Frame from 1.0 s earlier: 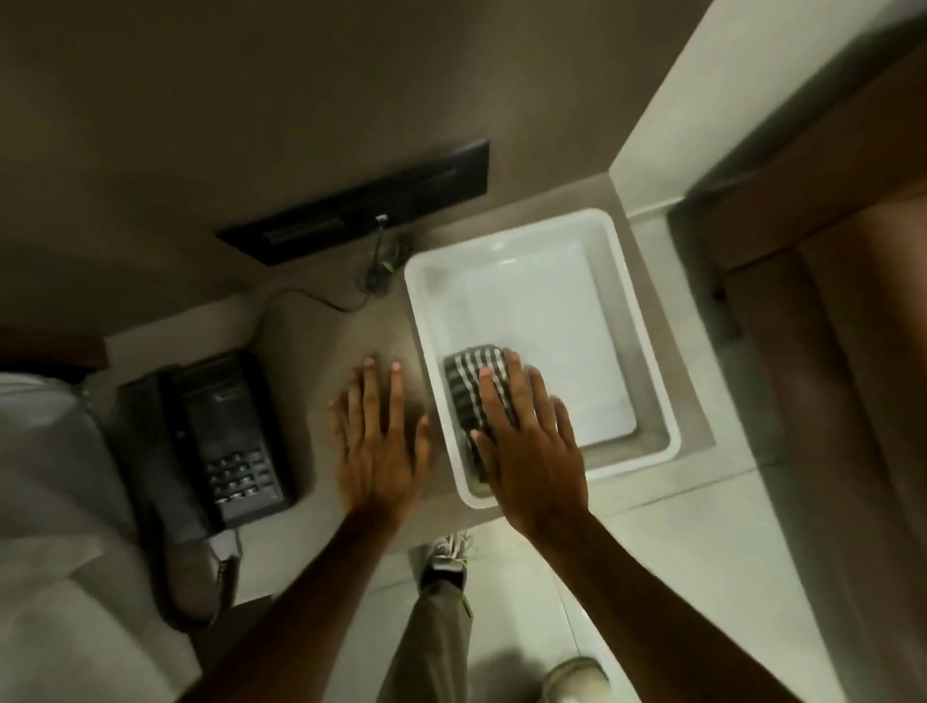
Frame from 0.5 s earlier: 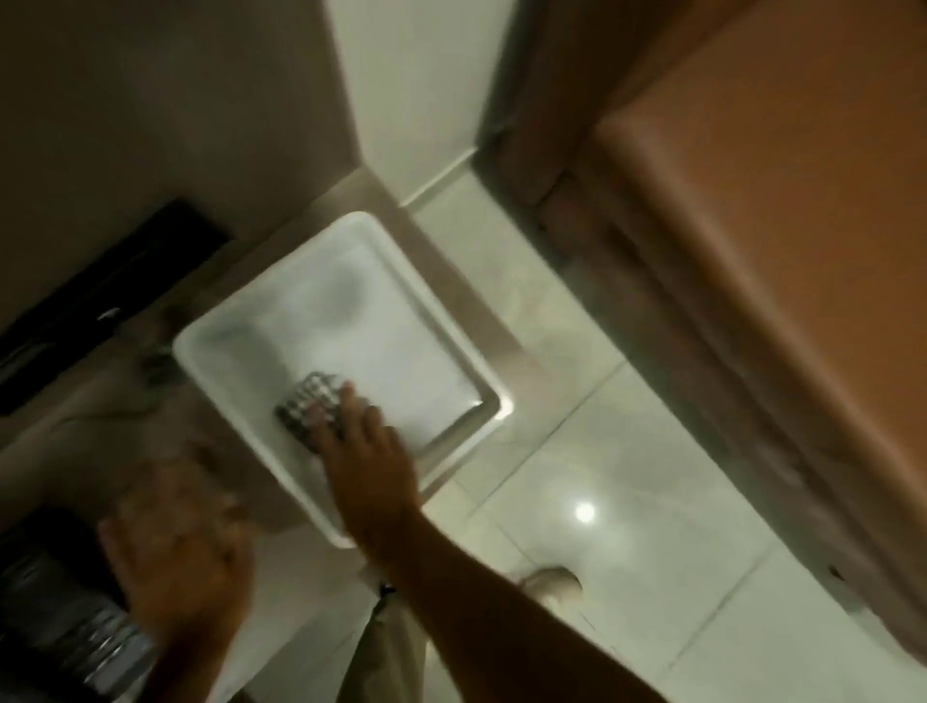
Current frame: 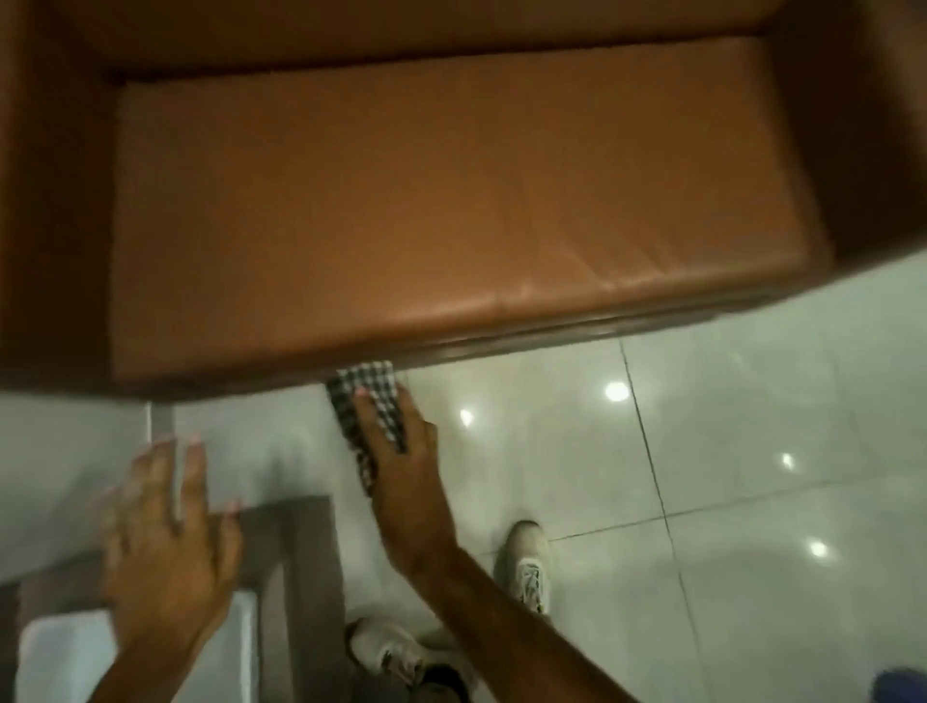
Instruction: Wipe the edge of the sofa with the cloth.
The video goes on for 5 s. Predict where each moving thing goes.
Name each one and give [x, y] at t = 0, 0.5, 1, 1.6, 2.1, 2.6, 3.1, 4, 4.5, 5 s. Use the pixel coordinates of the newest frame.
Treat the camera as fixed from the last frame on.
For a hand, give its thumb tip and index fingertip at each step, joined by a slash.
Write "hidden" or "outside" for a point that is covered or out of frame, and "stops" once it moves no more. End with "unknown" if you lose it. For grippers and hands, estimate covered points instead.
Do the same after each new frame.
black and white checkered cloth: [366, 412] [570, 394] [471, 354] [525, 348] [576, 339] [616, 330] [660, 322] [658, 322] [604, 330] [539, 338]
left hand: [224, 499]/[177, 444] [583, 308]/[601, 271] [552, 310]/[585, 283] [548, 313]/[584, 286] [610, 302]/[645, 272] [649, 301]/[689, 273] [679, 299]/[721, 271] [672, 302]/[714, 276] [679, 298]/[721, 273] [584, 309]/[620, 283]
right hand: [343, 427]/[357, 383] [574, 402]/[583, 395] [466, 356]/[480, 360] [521, 349]/[532, 352] [570, 340]/[580, 342] [610, 334]/[621, 336] [652, 327]/[664, 328] [650, 323]/[660, 323] [591, 332]/[605, 332] [529, 337]/[545, 340]

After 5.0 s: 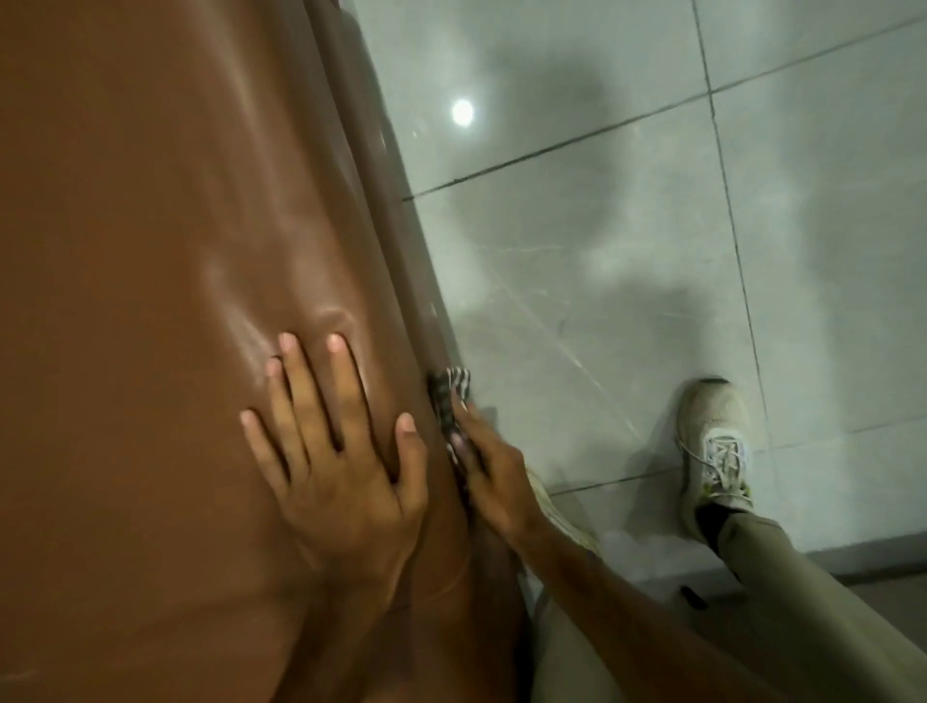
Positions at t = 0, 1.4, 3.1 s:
black and white checkered cloth: [450, 407] [443, 375] [537, 627]
left hand: [395, 415]/[320, 348] [310, 148]/[194, 27] [396, 548]/[309, 508]
right hand: [454, 434]/[452, 393] [444, 384]/[435, 349] [647, 576]/[615, 565]

